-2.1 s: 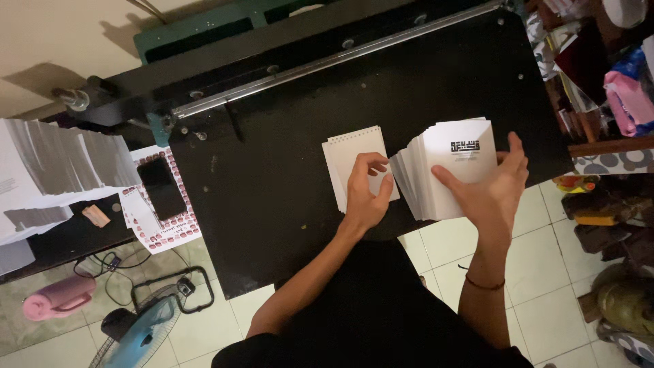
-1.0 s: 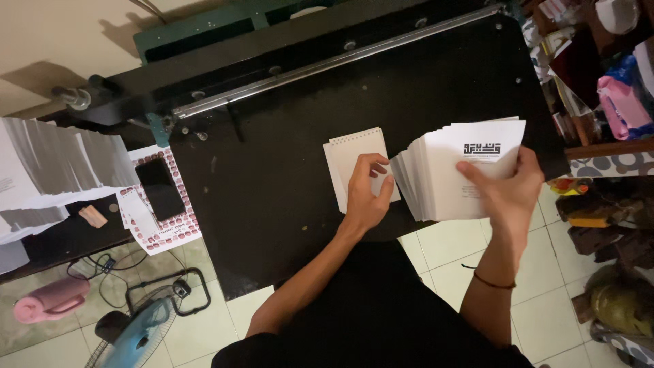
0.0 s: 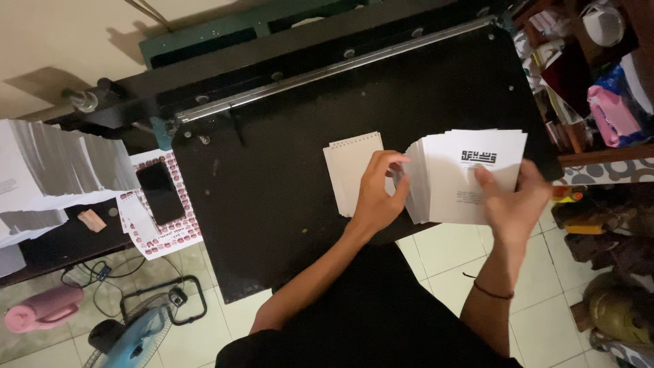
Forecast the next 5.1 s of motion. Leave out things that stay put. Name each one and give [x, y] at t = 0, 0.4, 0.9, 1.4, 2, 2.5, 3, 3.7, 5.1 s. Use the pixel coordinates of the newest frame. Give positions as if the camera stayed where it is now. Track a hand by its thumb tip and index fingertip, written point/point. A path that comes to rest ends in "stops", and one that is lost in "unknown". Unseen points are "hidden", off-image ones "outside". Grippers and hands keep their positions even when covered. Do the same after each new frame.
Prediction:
bundle of white pages with black logo cover: [478, 176] [476, 177] [420, 193] [346, 201] [301, 215] [298, 212] [297, 205] [292, 211] [256, 123]
left hand: [405, 176]/[410, 163] [403, 183]/[405, 167] [410, 208]/[398, 188] [339, 210]/[331, 198] [296, 213]/[291, 213] [288, 211]/[292, 211] [304, 213]/[282, 200] [301, 214]/[272, 204] [259, 152]/[258, 151]
right hand: [478, 167]/[496, 164] [480, 167]/[500, 161] [414, 203]/[433, 177] [356, 208]/[369, 197] [302, 209]/[305, 206] [307, 211]/[302, 207] [303, 208]/[298, 205] [293, 205]/[287, 201] [271, 131]/[280, 109]

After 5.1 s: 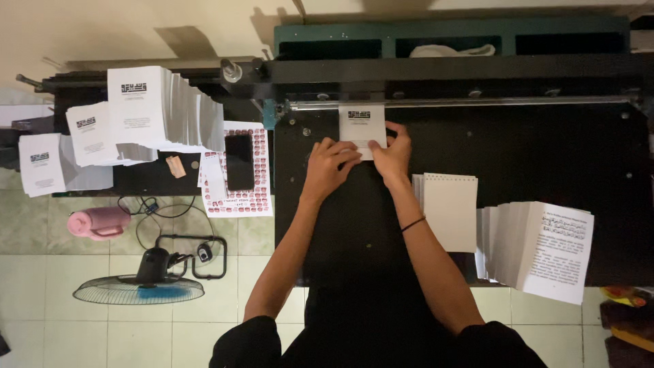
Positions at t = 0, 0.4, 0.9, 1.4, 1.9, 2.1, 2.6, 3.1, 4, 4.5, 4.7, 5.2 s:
bundle of white pages with black logo cover: [362, 131] [363, 130] [363, 130] [363, 129] [362, 129] [361, 129] [370, 171] [428, 205] [457, 213] stops
bundle of printed text pages: [557, 251] [557, 251] [557, 251] [557, 251] [557, 251] [557, 251] [557, 251] [557, 251] [557, 251] [562, 251] [577, 256] [601, 272]
left hand: [358, 160]/[359, 158] [355, 161]/[356, 157] [351, 163]/[351, 153] [351, 160]/[349, 156] [351, 161]/[350, 154] [351, 162]/[349, 155] [364, 182]/[353, 167] [413, 215]/[400, 195] [449, 232]/[443, 208] [441, 232]/[433, 208] [438, 231]/[431, 207] [453, 235]/[449, 213]
right hand: [371, 141]/[386, 124] [375, 151]/[387, 123] [378, 151]/[388, 129] [378, 150]/[387, 129] [378, 150]/[388, 129] [378, 150]/[387, 129] [389, 198]/[395, 183] [445, 233]/[458, 243] [533, 244]/[588, 235] [533, 248]/[609, 239] [540, 247]/[631, 245] [595, 258]/[632, 266]

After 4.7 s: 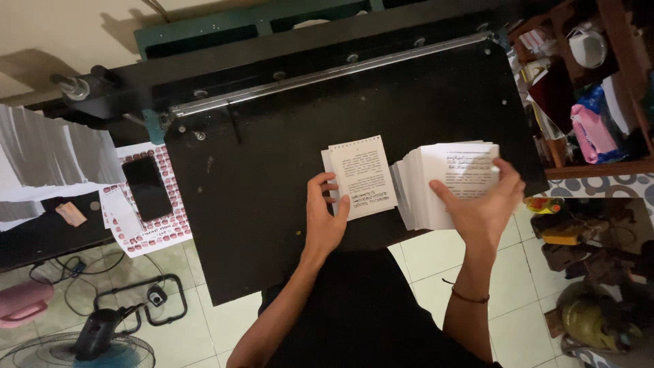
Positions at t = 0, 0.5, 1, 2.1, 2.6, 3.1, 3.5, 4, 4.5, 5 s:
bundle of printed text pages: [465, 184] [482, 192] [445, 198] [312, 198] [295, 199] [298, 205] [263, 204] [269, 191] [289, 177] [266, 133]
left hand: [345, 199]/[332, 177] [352, 198]/[343, 178] [399, 193]/[400, 207] [310, 208]/[299, 195] [289, 208]/[280, 204] [287, 204]/[282, 202] [263, 207]/[247, 199] [283, 203]/[246, 180] [282, 192]/[278, 180] [268, 157]/[246, 150]
right hand: [433, 186]/[498, 161] [472, 181]/[500, 178] [448, 190]/[481, 190] [318, 203]/[326, 192] [292, 203]/[297, 197] [291, 201]/[288, 201] [294, 206]/[279, 203] [287, 201]/[277, 188] [298, 192]/[299, 181] [280, 148]/[293, 127]

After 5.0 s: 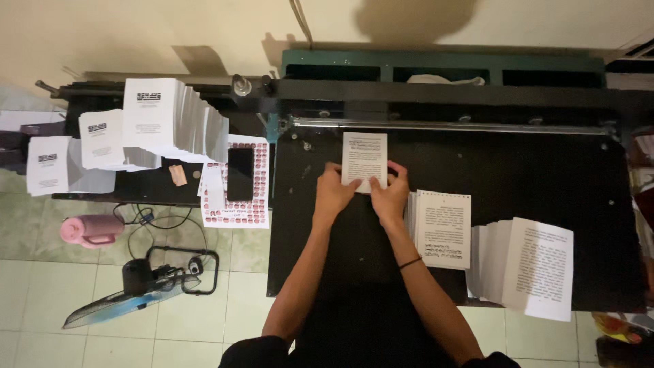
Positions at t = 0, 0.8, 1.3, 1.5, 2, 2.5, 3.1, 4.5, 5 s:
bundle of printed text pages: [365, 162] [361, 146] [360, 146] [361, 146] [360, 146] [361, 147] [361, 146] [439, 235] [451, 236]
left hand: [363, 183]/[344, 171] [352, 175]/[355, 171] [350, 175]/[351, 172] [350, 174]/[350, 173] [349, 174]/[345, 171] [349, 175]/[346, 171] [348, 176]/[346, 172] [408, 232]/[392, 209] [420, 241]/[415, 211]
right hand: [374, 178]/[391, 163] [368, 160]/[383, 144] [369, 159]/[383, 144] [373, 169]/[384, 144] [373, 168]/[387, 142] [372, 169]/[386, 142] [372, 170]/[386, 143] [445, 252]/[452, 260] [436, 263]/[445, 246]

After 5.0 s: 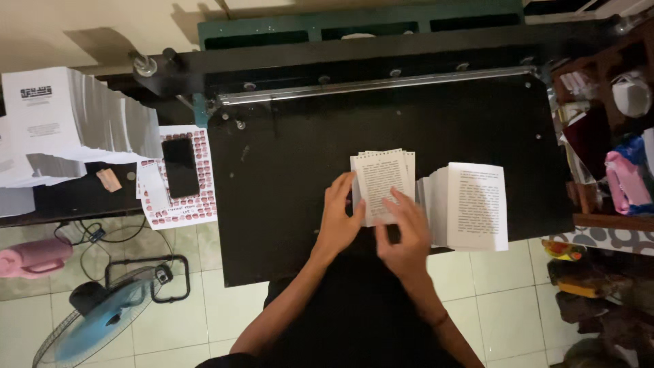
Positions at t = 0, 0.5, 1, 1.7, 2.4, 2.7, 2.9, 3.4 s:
bundle of printed text pages: [477, 205] [477, 205] [477, 205] [500, 204] [376, 203] [324, 203] [325, 214] [326, 210]
left hand: [363, 199]/[355, 170] [370, 188]/[354, 155] [354, 188]/[338, 171] [314, 179]/[302, 164] [365, 219]/[362, 193] [321, 211]/[315, 204] [321, 218]/[316, 210] [320, 212]/[318, 208]
right hand: [380, 217]/[384, 199] [399, 196]/[422, 173] [449, 209]/[508, 189] [472, 194]/[529, 194] [375, 210]/[387, 193] [321, 209]/[336, 201] [322, 216]/[336, 207] [322, 211]/[329, 208]

